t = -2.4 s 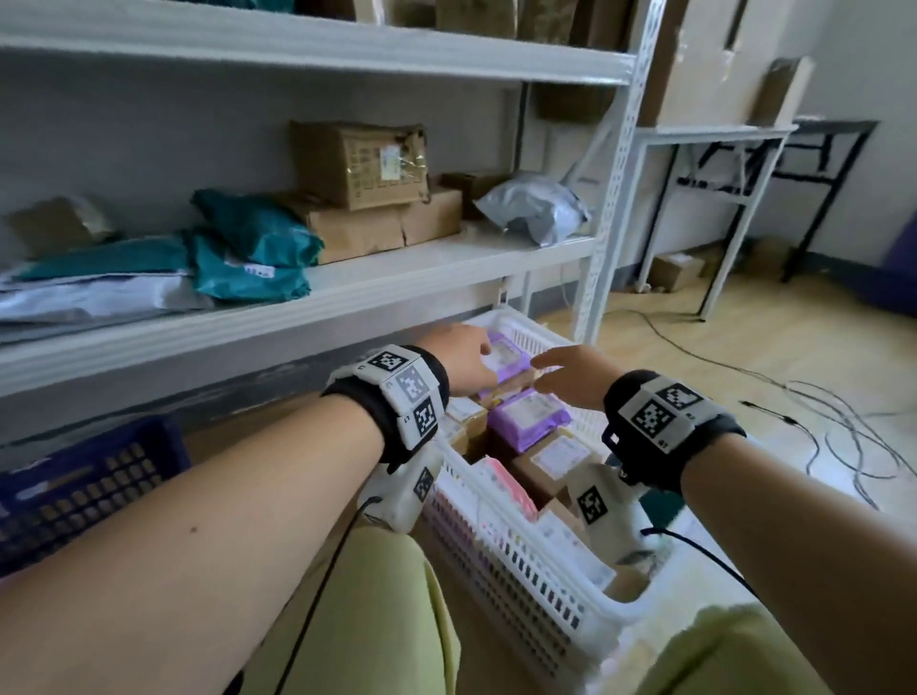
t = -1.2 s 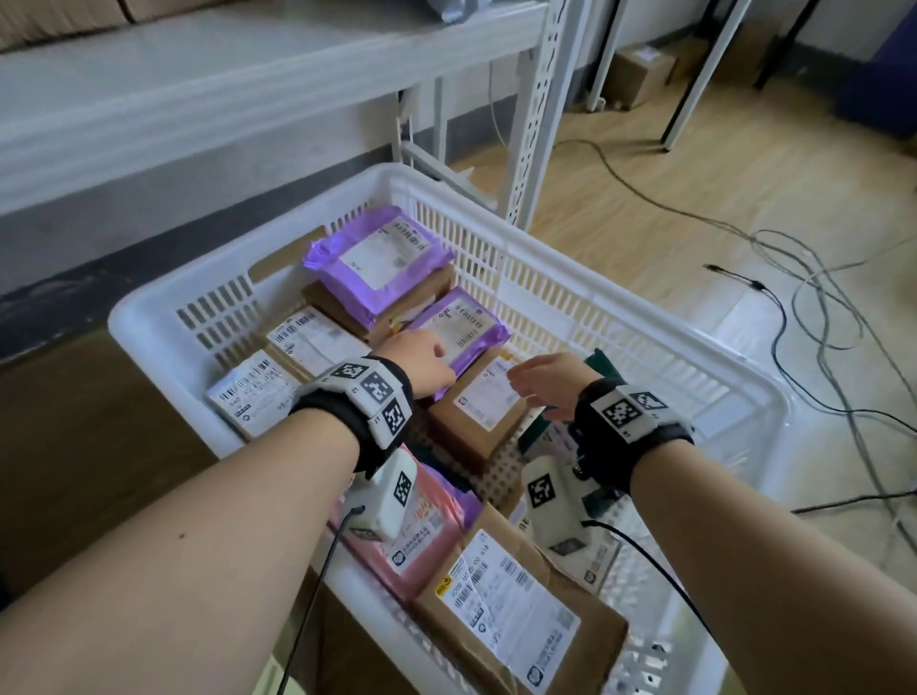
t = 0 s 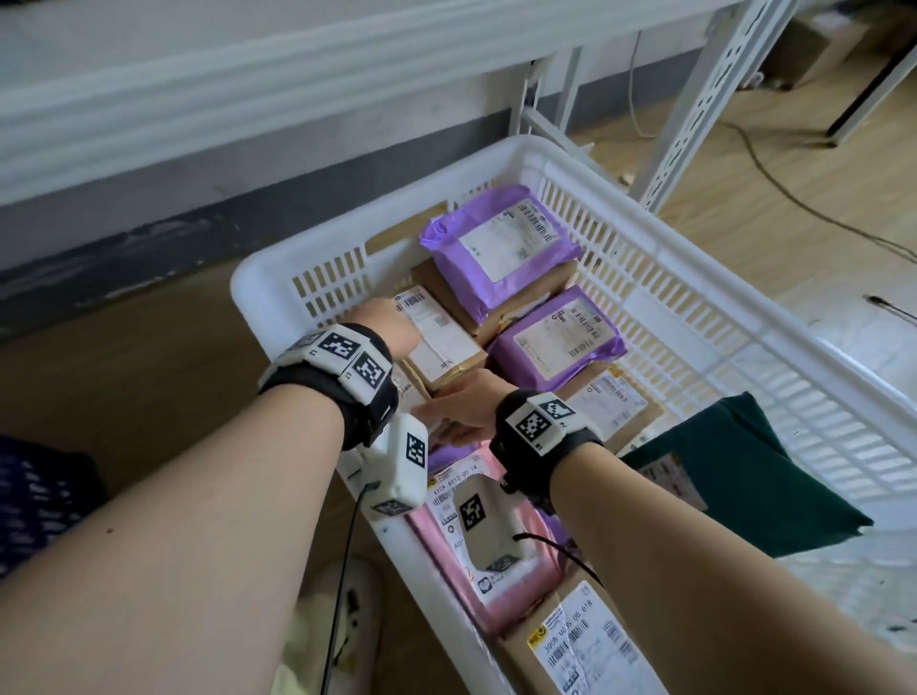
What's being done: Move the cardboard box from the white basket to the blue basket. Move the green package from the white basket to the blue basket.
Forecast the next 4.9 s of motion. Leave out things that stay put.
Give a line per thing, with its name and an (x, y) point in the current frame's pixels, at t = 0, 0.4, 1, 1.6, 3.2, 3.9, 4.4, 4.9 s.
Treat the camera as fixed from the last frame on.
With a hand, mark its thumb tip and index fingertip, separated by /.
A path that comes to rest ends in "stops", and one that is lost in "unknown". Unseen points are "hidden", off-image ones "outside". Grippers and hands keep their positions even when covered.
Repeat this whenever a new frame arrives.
small cardboard box with large white label: (405, 390) (407, 394) (794, 476) (826, 519) (516, 570) (520, 605) stops
green plastic mailer package: (745, 480) (745, 480) (745, 480) (745, 480) (745, 480) (703, 486) (687, 467) (637, 419)
left hand: (398, 338)/(396, 345) (396, 294)/(406, 297) (734, 325)/(703, 354) (756, 294)/(730, 376) (511, 441)/(497, 416) (557, 441)/(545, 426) (677, 429)/(660, 324) (528, 284)/(514, 299)
right hand: (409, 414)/(425, 423) (424, 422)/(439, 412) (756, 437)/(716, 414) (804, 409)/(758, 413) (509, 500)/(507, 489) (740, 490)/(768, 473) (729, 415)/(702, 412) (719, 480)/(741, 371)

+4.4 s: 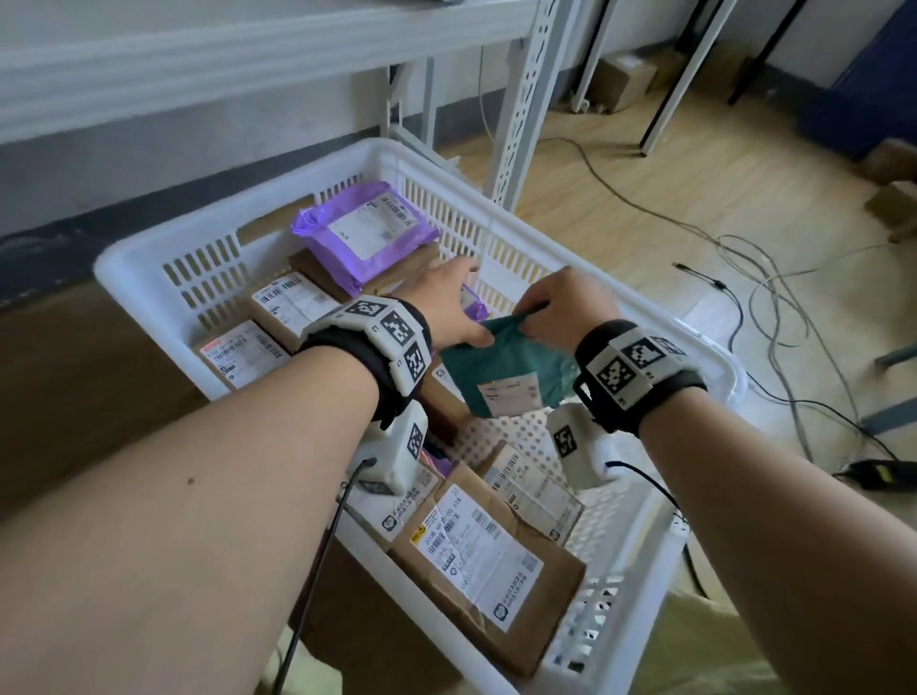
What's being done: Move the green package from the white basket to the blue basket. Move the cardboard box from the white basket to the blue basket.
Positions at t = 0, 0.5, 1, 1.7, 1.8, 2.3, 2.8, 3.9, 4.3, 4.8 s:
green plastic mailer package: (512, 370) (459, 335) (444, 503) (448, 517) (449, 518) (452, 508) stops
cardboard box with yellow-cornered label: (444, 390) (444, 390) (444, 390) (444, 390) (444, 390) (444, 390) (444, 390) (480, 373) stops
left hand: (492, 335)/(476, 264) (356, 228)/(353, 246) (349, 416)/(335, 398) (370, 456)/(391, 430) (378, 457)/(392, 425) (408, 425)/(400, 405) (436, 306)/(429, 309) (473, 351)/(451, 347) (463, 351)/(452, 350) unknown
right hand: (528, 321)/(509, 321) (499, 345)/(524, 283) (497, 458)/(500, 444) (445, 498)/(471, 448) (444, 498)/(473, 446) (442, 427)/(480, 402) (507, 349)/(511, 352) (496, 394)/(514, 398) (502, 383)/(503, 381) (503, 349)/(506, 362)

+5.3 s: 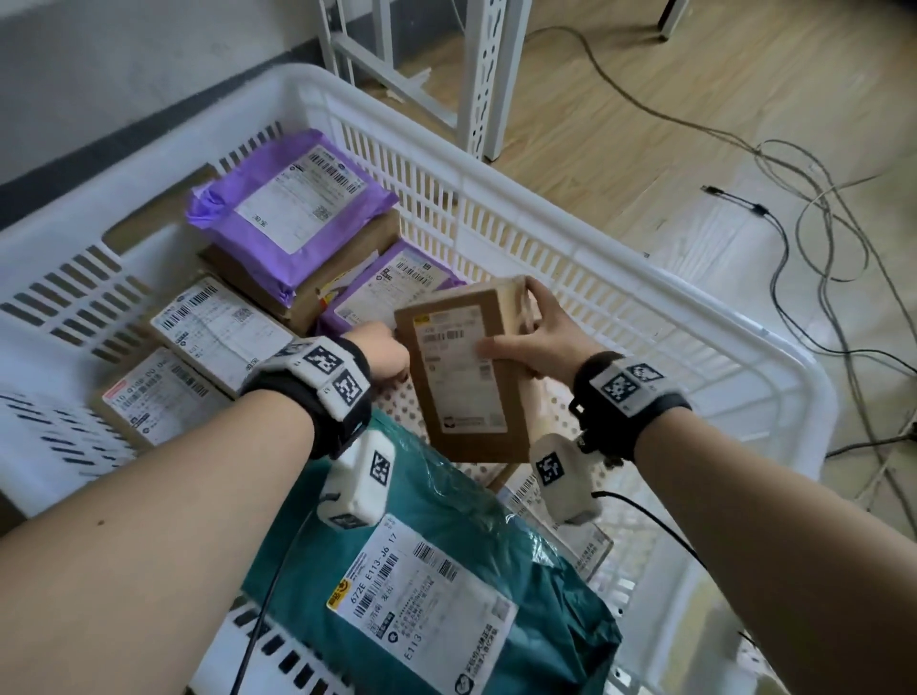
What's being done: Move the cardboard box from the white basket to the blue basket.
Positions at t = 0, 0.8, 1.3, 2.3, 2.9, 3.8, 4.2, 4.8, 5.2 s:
cardboard box with yellow-cornered label: (466, 373) (520, 331) (505, 393) (479, 397) (592, 438) (558, 433) (552, 448) (533, 456) (533, 456)
left hand: (396, 373)/(399, 372) (425, 202)/(445, 268) (397, 190)/(436, 293) (433, 239)/(429, 272) (528, 352)/(517, 295) (517, 409)/(523, 409) (468, 403)/(467, 416) (469, 392)/(473, 400) (440, 363)/(438, 361)
right hand: (474, 345)/(518, 280) (575, 247)/(597, 201) (601, 255)/(571, 233) (577, 264)/(551, 197) (596, 417)/(614, 285) (582, 410)/(562, 387) (562, 421)/(569, 421) (555, 409)/(572, 377) (503, 367)/(507, 356)

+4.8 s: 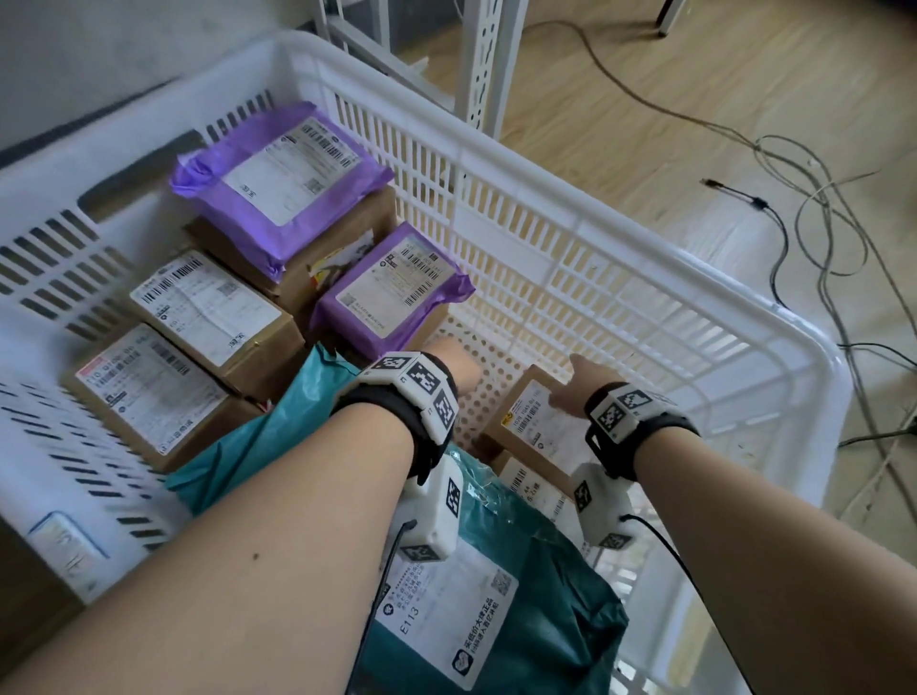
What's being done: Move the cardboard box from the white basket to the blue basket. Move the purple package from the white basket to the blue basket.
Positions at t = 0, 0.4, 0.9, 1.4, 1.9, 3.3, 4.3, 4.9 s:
large purple mailer package: (284, 178) (284, 178) (284, 178) (284, 178) (275, 182) (402, 248) (256, 190) hidden
left hand: (465, 374)/(470, 382) (435, 340)/(434, 340) (268, 304)/(277, 308) (226, 265)/(226, 255) (208, 248)/(223, 247) (273, 206)/(305, 187) (147, 141)/(178, 140) unknown
right hand: (554, 394)/(572, 362) (502, 346)/(505, 336) (383, 329)/(387, 325) (340, 267)/(330, 273) (286, 196)/(280, 191) (500, 273)/(489, 262) (308, 156)/(300, 154) unknown

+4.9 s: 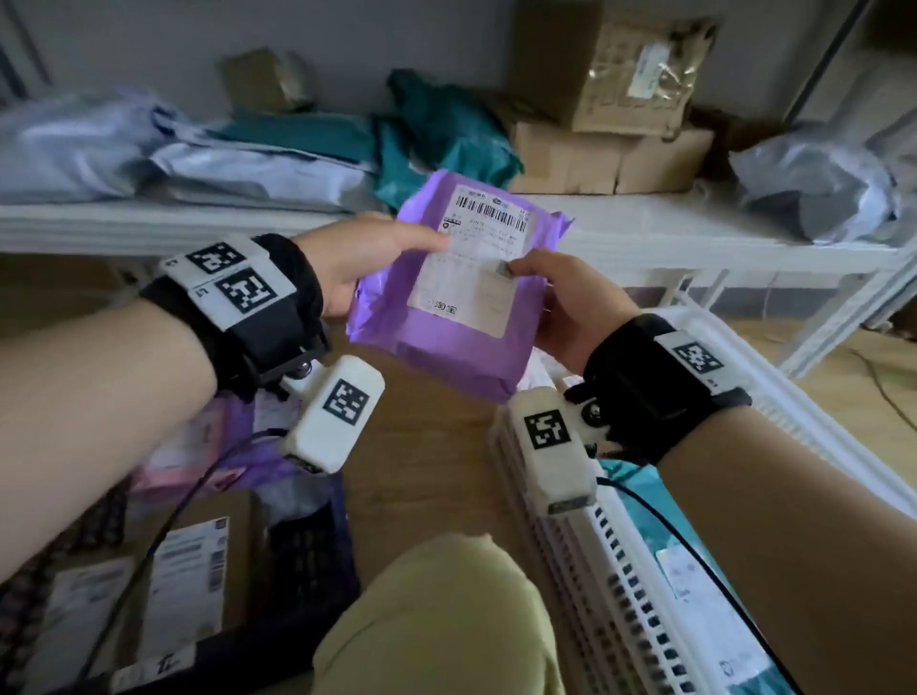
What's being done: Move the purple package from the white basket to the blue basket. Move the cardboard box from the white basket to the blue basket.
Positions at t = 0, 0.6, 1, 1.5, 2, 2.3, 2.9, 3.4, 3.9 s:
large purple mailer package: (458, 279) (181, 384) (228, 361) (169, 401) (175, 422) (176, 420) hidden hidden hidden
left hand: (449, 245)/(455, 259) (162, 369)/(173, 362) (208, 374)/(220, 378) (132, 425)/(129, 424) (164, 444)/(148, 424) (189, 390)/(177, 372) (408, 310)/(396, 311) (791, 434)/(770, 379) (740, 465)/(729, 439)
right hand: (505, 275)/(497, 272) (213, 375)/(218, 329) (257, 356)/(262, 334) (203, 408)/(211, 398) (233, 386)/(238, 375) (235, 360)/(228, 358) (446, 313)/(444, 290) (848, 452)/(832, 412) (822, 493)/(803, 486)

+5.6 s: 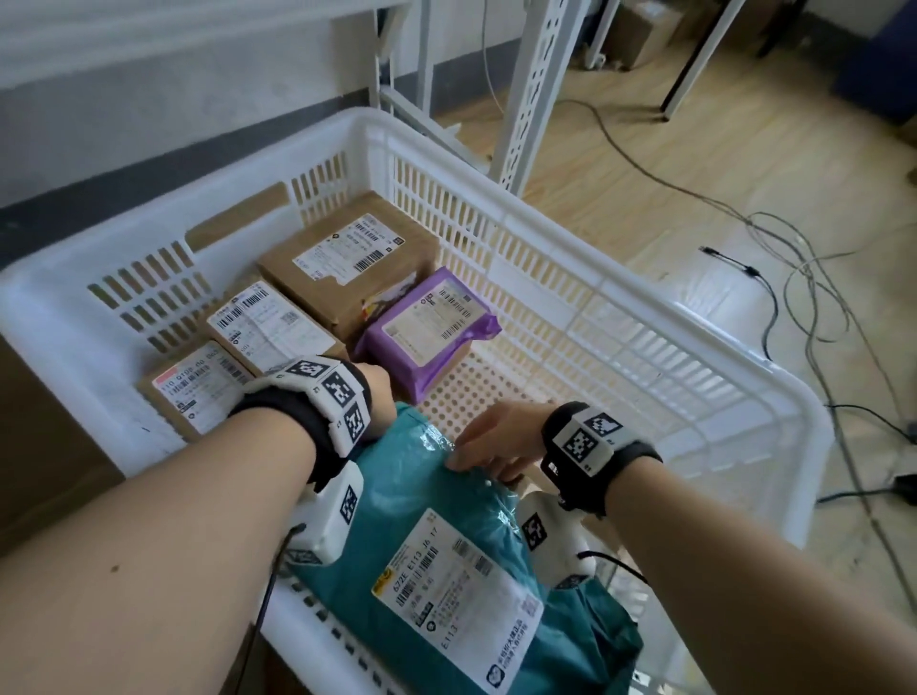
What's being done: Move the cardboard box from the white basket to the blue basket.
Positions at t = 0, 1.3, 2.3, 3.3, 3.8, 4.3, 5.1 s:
green plastic mailer package: (458, 573) (552, 329) (553, 372) (528, 367) (602, 397) stops
small taped cardboard box with white label: (272, 328) (272, 328) (272, 328) (272, 328) (278, 338) (273, 312) (584, 392)
left hand: (377, 410)/(375, 416) (454, 388)/(455, 384) (407, 372)/(409, 373) (382, 347)/(392, 354) (263, 336)/(222, 332) (270, 300)/(277, 314) (549, 297)/(541, 333)
right hand: (443, 466)/(454, 464) (597, 323)/(571, 314) (607, 372)/(606, 367) (545, 356)/(539, 353) (316, 342)/(340, 345) (311, 345)/(324, 316) (612, 376)/(585, 379)

